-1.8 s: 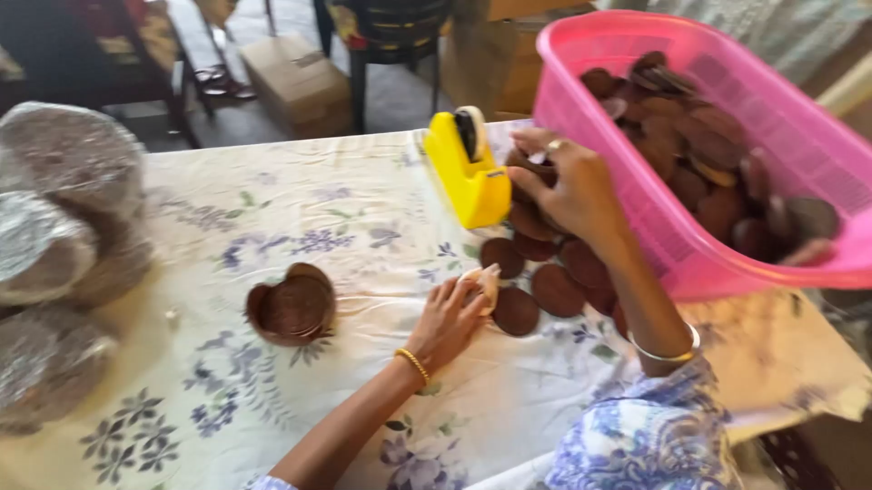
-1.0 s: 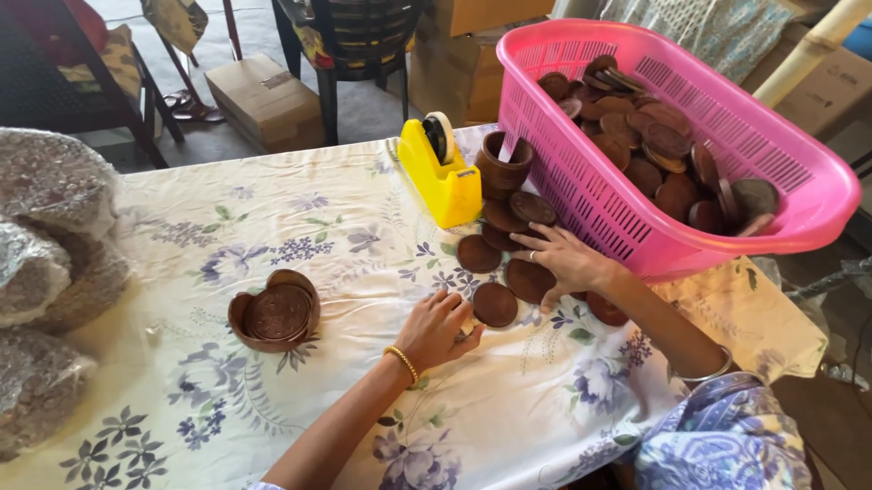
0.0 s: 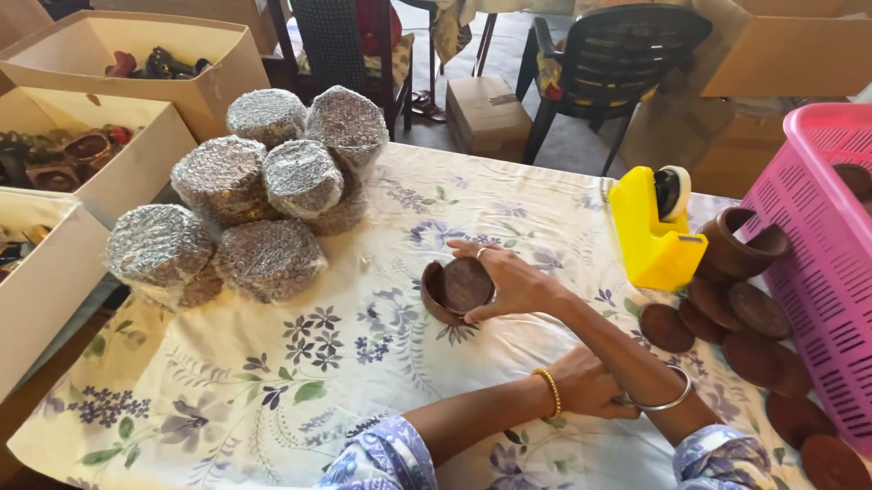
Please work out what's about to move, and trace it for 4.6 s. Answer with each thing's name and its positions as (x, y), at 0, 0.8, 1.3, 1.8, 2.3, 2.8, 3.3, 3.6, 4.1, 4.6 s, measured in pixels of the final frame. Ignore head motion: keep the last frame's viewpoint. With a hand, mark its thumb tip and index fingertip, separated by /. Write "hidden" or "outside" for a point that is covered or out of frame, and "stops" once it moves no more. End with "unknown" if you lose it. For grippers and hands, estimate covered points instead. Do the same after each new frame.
lighter brown wooden coaster: (713, 302) (702, 292) (696, 286) (708, 291) (594, 286) stops
brown wooden coaster: (752, 357) (752, 357) (752, 357) (752, 357) (752, 357) (752, 357) (752, 357) (752, 357) (752, 357) (719, 345)
left hand: (635, 413)/(633, 383) (637, 397)/(620, 378) (626, 390)/(611, 372) (626, 389)/(608, 371) (627, 410)/(614, 387) (627, 407)/(608, 386) (622, 446)/(609, 420) (626, 442)/(612, 420) (629, 441)/(617, 419) (635, 442)/(618, 420)
right hand: (471, 323)/(450, 241) (616, 281)/(621, 235) (695, 321)/(687, 266) (707, 279)/(699, 260) (686, 281)/(680, 256) (667, 309)/(673, 289) (664, 299)/(667, 279) (850, 286)/(849, 252) (763, 391)/(747, 326) (707, 376)/(703, 318)

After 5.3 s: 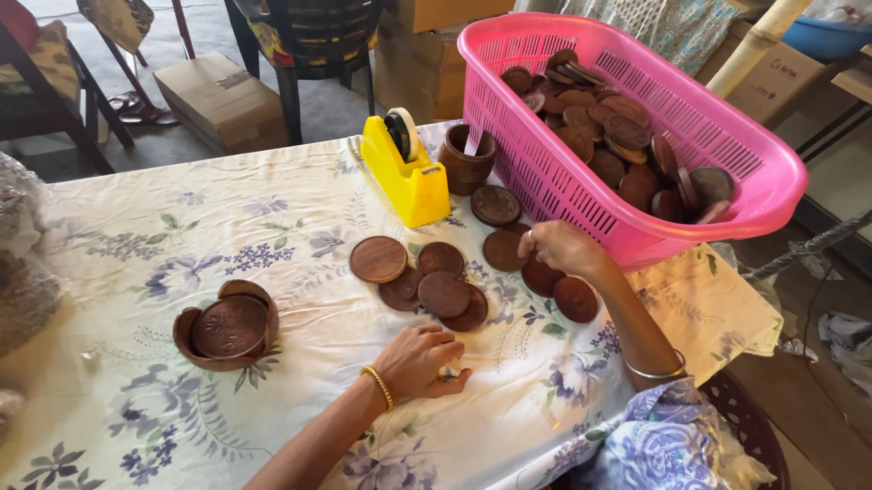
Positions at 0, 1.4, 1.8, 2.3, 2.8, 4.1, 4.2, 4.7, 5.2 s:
carved grey-brown wooden coaster: (495, 204) (483, 243) (487, 202) (486, 207) (282, 286) (238, 306) (239, 306) (240, 293) (245, 305)
brown wooden coaster: (505, 249) hidden (500, 287) stops
left hand: (466, 373)/(449, 362) (468, 371)/(449, 359) (467, 373)/(451, 359) (473, 373)/(458, 358) (478, 373)/(462, 357) stops
right hand: (542, 259)/(523, 253) (492, 285)/(482, 229) (476, 228)/(506, 173) (480, 231)/(514, 190) (308, 327)/(269, 232) (269, 348)/(212, 264) (269, 353)/(209, 265) (265, 340)/(212, 260) (277, 351)/(216, 260)

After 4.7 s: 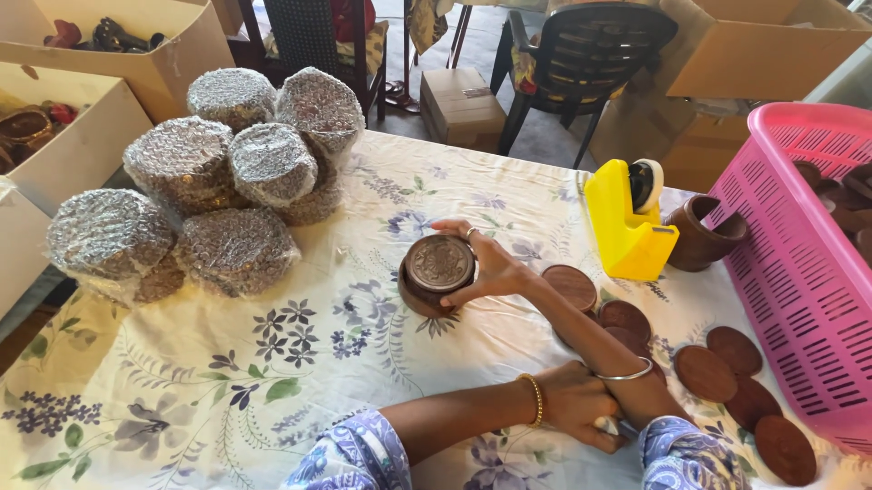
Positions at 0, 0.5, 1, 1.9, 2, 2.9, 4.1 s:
lighter brown wooden coaster: (568, 289) (568, 289) (554, 281) (457, 260) (435, 271) (511, 248) (435, 278)
carved grey-brown wooden coaster: (440, 261) (437, 273) (426, 273) (426, 273) (435, 271) (502, 259) (522, 254)
right hand: (446, 307)/(434, 227) (449, 320)/(436, 228) (558, 310)/(554, 247) (471, 297)/(450, 222) (450, 304)/(427, 229) (514, 287)/(516, 225) (446, 323)/(439, 220)

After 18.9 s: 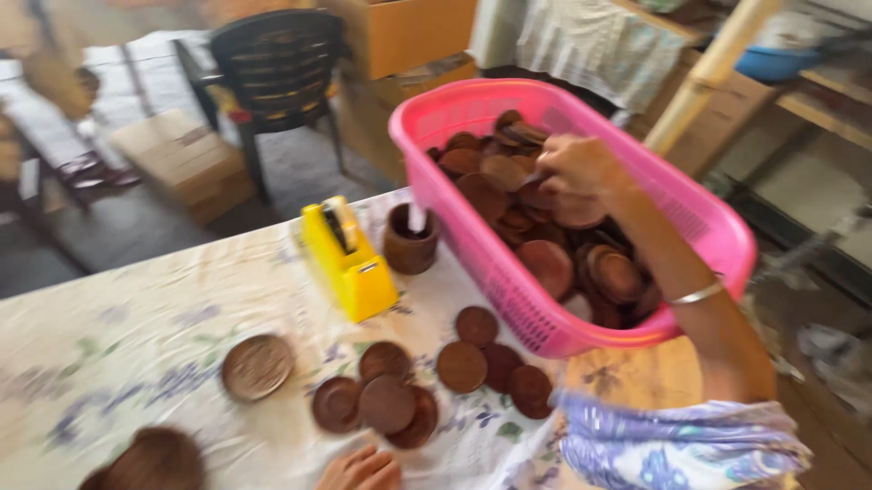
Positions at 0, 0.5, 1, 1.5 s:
very dark wooden coaster: (542, 192) (300, 454) (254, 484) (137, 473)
right hand: (544, 190)/(543, 172) (333, 448)/(332, 436) outside/(220, 475) outside/(95, 449)

